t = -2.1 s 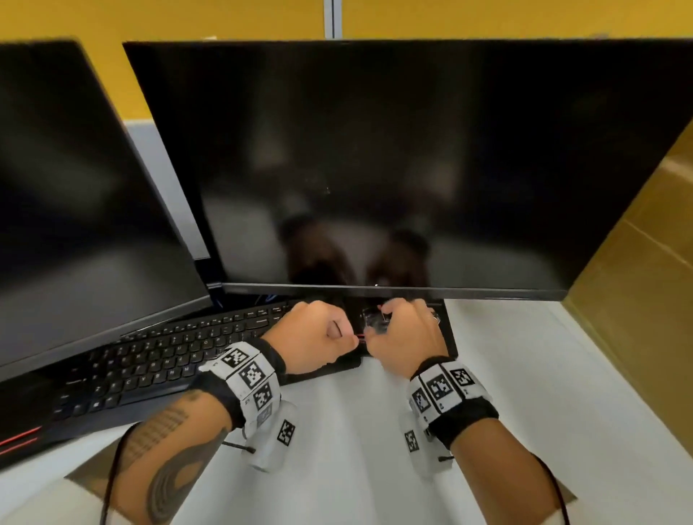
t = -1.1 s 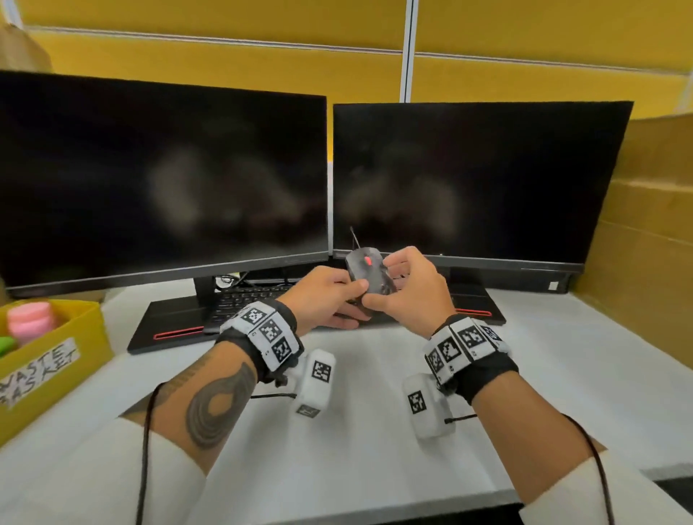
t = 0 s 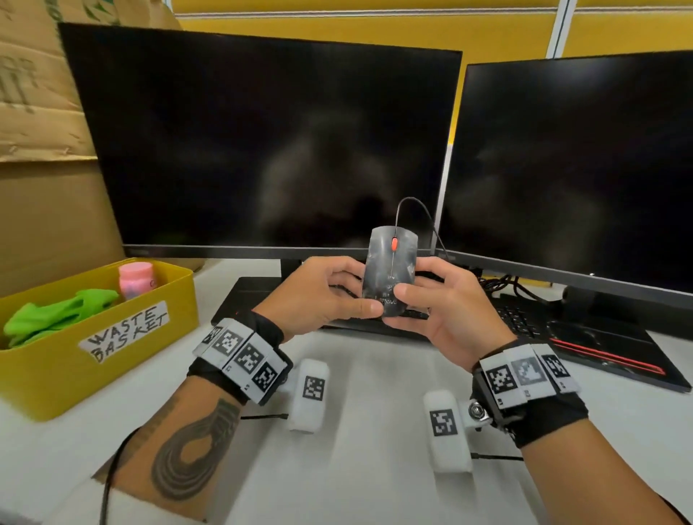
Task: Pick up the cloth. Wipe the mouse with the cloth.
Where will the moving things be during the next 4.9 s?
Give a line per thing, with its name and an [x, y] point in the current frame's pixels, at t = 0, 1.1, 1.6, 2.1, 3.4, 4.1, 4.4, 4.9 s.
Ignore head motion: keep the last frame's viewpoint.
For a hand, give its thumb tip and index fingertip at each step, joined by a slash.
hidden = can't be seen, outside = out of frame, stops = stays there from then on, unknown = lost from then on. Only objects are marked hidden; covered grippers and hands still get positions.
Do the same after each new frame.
dark gray wired mouse with red wheel: [390, 270] [253, 281] [315, 249] [463, 249] [427, 284] [434, 293] [436, 297] [437, 307]
green microfiber cloth: [60, 314] [73, 301] [151, 238] [436, 298] [468, 312] [490, 293] [482, 297] [485, 310]
left hand: [380, 310]/[378, 284] [92, 281]/[68, 277] [205, 179]/[202, 194] [378, 263]/[400, 259] [441, 291]/[452, 279] [448, 294]/[455, 284] [450, 306]/[456, 282] [452, 331]/[459, 299]
right hand: [397, 291]/[396, 267] [263, 303]/[263, 276] [324, 276]/[323, 247] [473, 275]/[469, 250] [486, 290]/[481, 292] [526, 279]/[477, 261] [501, 293]/[462, 271] [468, 287]/[476, 277]

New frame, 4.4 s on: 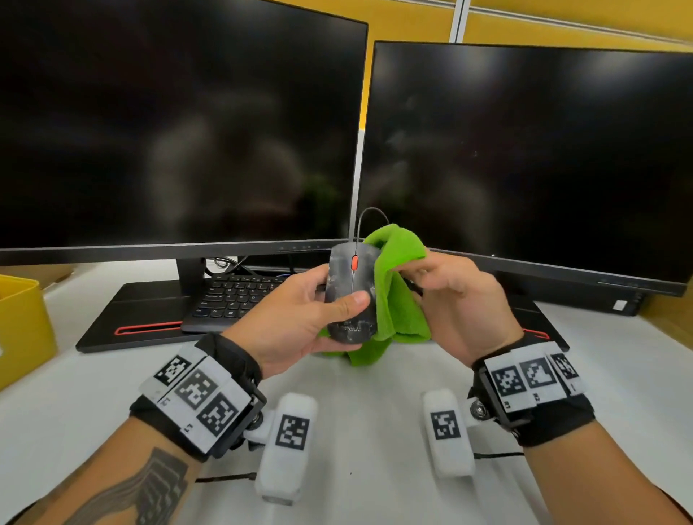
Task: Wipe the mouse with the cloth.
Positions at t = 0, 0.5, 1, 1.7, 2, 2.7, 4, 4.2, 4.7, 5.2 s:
dark gray wired mouse with red wheel: [353, 290] [355, 300] [360, 304] [359, 309] [357, 309] [356, 304] [366, 297] [369, 304] [366, 300] [353, 279]
green microfiber cloth: [394, 292] [396, 306] [398, 311] [400, 321] [399, 324] [397, 319] [391, 342] [394, 346] [392, 345] [394, 326]
left hand: [367, 299]/[373, 272] [371, 325]/[377, 290] [373, 324]/[378, 293] [375, 329]/[375, 302] [371, 330]/[378, 301] [366, 324]/[375, 293] [358, 288]/[380, 276] [364, 295]/[385, 284] [355, 289]/[379, 276] [337, 267]/[362, 271]
right hand: [416, 281]/[377, 260] [384, 276]/[392, 265] [387, 281]/[389, 263] [383, 290]/[389, 270] [390, 275]/[390, 271] [391, 284]/[389, 268] [387, 291]/[395, 270] [378, 291]/[403, 283] [384, 299]/[402, 271] [417, 263]/[419, 246]

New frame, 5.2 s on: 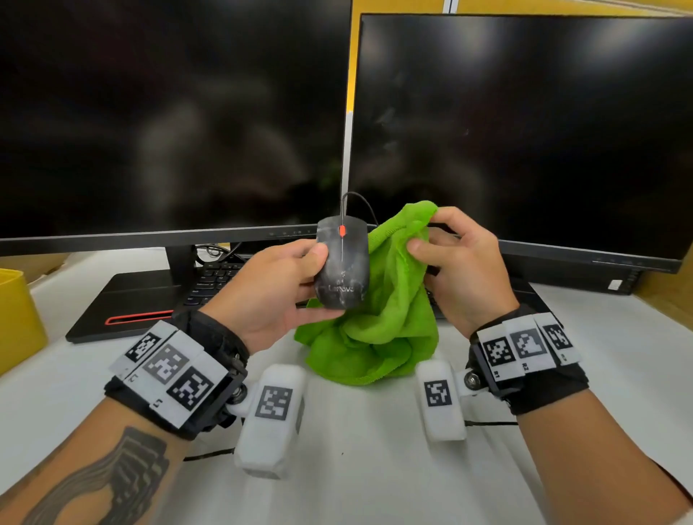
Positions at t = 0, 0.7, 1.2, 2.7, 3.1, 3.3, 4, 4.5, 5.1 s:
dark gray wired mouse with red wheel: [342, 262] [350, 273] [355, 276] [347, 274] [346, 274] [341, 262] [341, 261] [343, 253] [361, 249]
green microfiber cloth: [384, 308] [385, 330] [384, 332] [382, 334] [382, 335] [381, 336] [381, 336] [381, 334] [377, 341]
left hand: [326, 250]/[351, 254] [339, 256]/[358, 263] [345, 256]/[364, 263] [340, 252]/[356, 262] [339, 253]/[355, 265] [331, 243]/[349, 256] [329, 243]/[344, 253] [327, 238]/[346, 247] [344, 245]/[358, 231]
right hand: [407, 244]/[409, 226] [380, 282]/[370, 253] [379, 261]/[375, 249] [365, 286]/[360, 273] [367, 286]/[362, 273] [366, 305]/[362, 291] [369, 295]/[365, 280] [379, 291]/[376, 281] [390, 261]/[374, 263]

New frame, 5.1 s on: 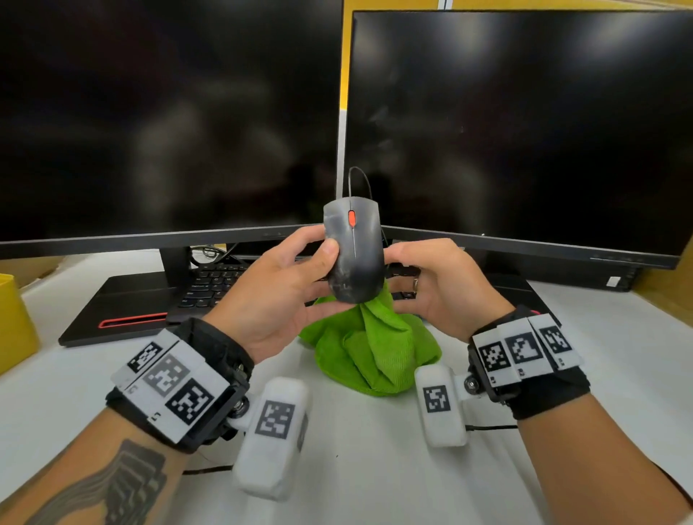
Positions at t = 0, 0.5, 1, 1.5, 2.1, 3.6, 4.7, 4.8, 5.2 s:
dark gray wired mouse with red wheel: [354, 249] [363, 237] [376, 231] [354, 263] [347, 272] [343, 279] [348, 283] stops
green microfiber cloth: [371, 341] [373, 340] [336, 324] [317, 312] [312, 321] stops
left hand: [336, 245]/[351, 231] [376, 320]/[373, 262] [320, 262]/[319, 263] [330, 229]/[319, 214] [312, 246]/[322, 234] [310, 230]/[310, 250] [315, 263]/[315, 233] [328, 270]/[318, 231] [323, 267]/[316, 236]
right hand: [382, 260]/[368, 262] [375, 257]/[366, 269] [386, 248]/[375, 258] [364, 287]/[356, 280] [364, 291]/[352, 281] [358, 299]/[351, 294] stops

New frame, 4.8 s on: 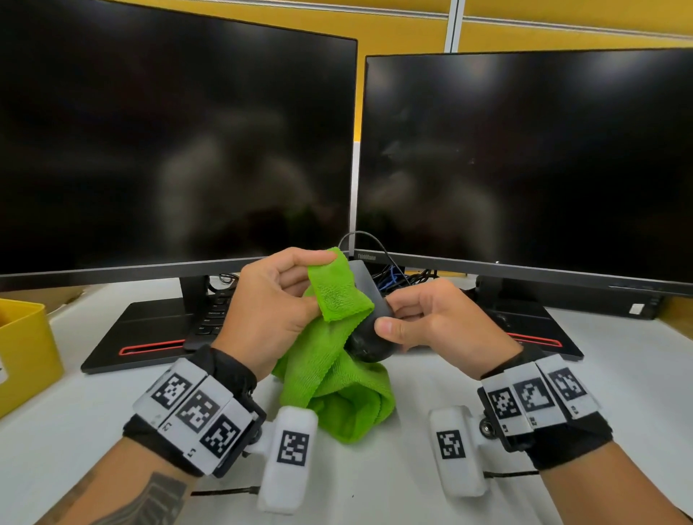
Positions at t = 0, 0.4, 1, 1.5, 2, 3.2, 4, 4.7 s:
dark gray wired mouse with red wheel: [366, 312] [366, 312] [369, 285] [369, 285] [363, 292] [380, 255] [377, 273] [377, 302]
green microfiber cloth: [330, 352] [331, 352] [337, 351] [336, 350] [334, 351] [350, 347] [347, 343] [335, 343]
left hand: [344, 301]/[334, 262] [338, 298]/[331, 267] [347, 283]/[338, 244] [357, 282]/[347, 255] [342, 263]/[342, 262] [360, 316]/[354, 264] [361, 285]/[357, 266] [340, 269]/[343, 247]
right hand: [376, 324]/[368, 324] [373, 326]/[366, 325] [386, 302]/[368, 304] [384, 301]/[366, 300] [378, 306]/[364, 304] [386, 278]/[371, 286] [395, 288]/[368, 291] [396, 301]/[363, 316]

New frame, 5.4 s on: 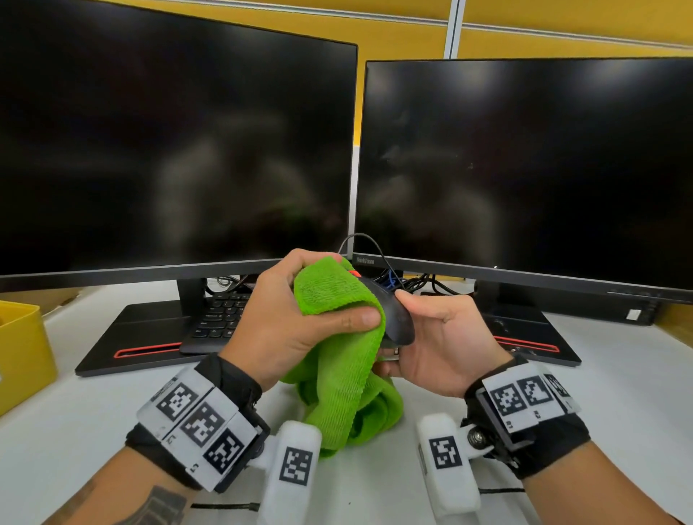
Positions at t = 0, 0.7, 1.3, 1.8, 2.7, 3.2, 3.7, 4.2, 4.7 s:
dark gray wired mouse with red wheel: [384, 308] [380, 307] [381, 306] [378, 306] [384, 303] [384, 301] [360, 282] [357, 292] [315, 286]
green microfiber cloth: [341, 355] [333, 354] [336, 356] [334, 356] [333, 356] [326, 342] [333, 364] [347, 386] [359, 368]
left hand: [366, 324]/[342, 266] [331, 271]/[337, 265] [355, 299]/[345, 263] [349, 299]/[344, 265] [336, 278]/[337, 263] [296, 241]/[328, 246] [309, 292]/[289, 277] [352, 337]/[368, 306] [304, 259]/[327, 266]
right hand: [390, 294]/[342, 298] [394, 289]/[348, 310] [394, 286]/[349, 302] [392, 288]/[348, 306] [400, 284]/[355, 304] [405, 284]/[359, 299] [380, 295]/[357, 287] [378, 301]/[359, 304] [393, 312]/[394, 292]

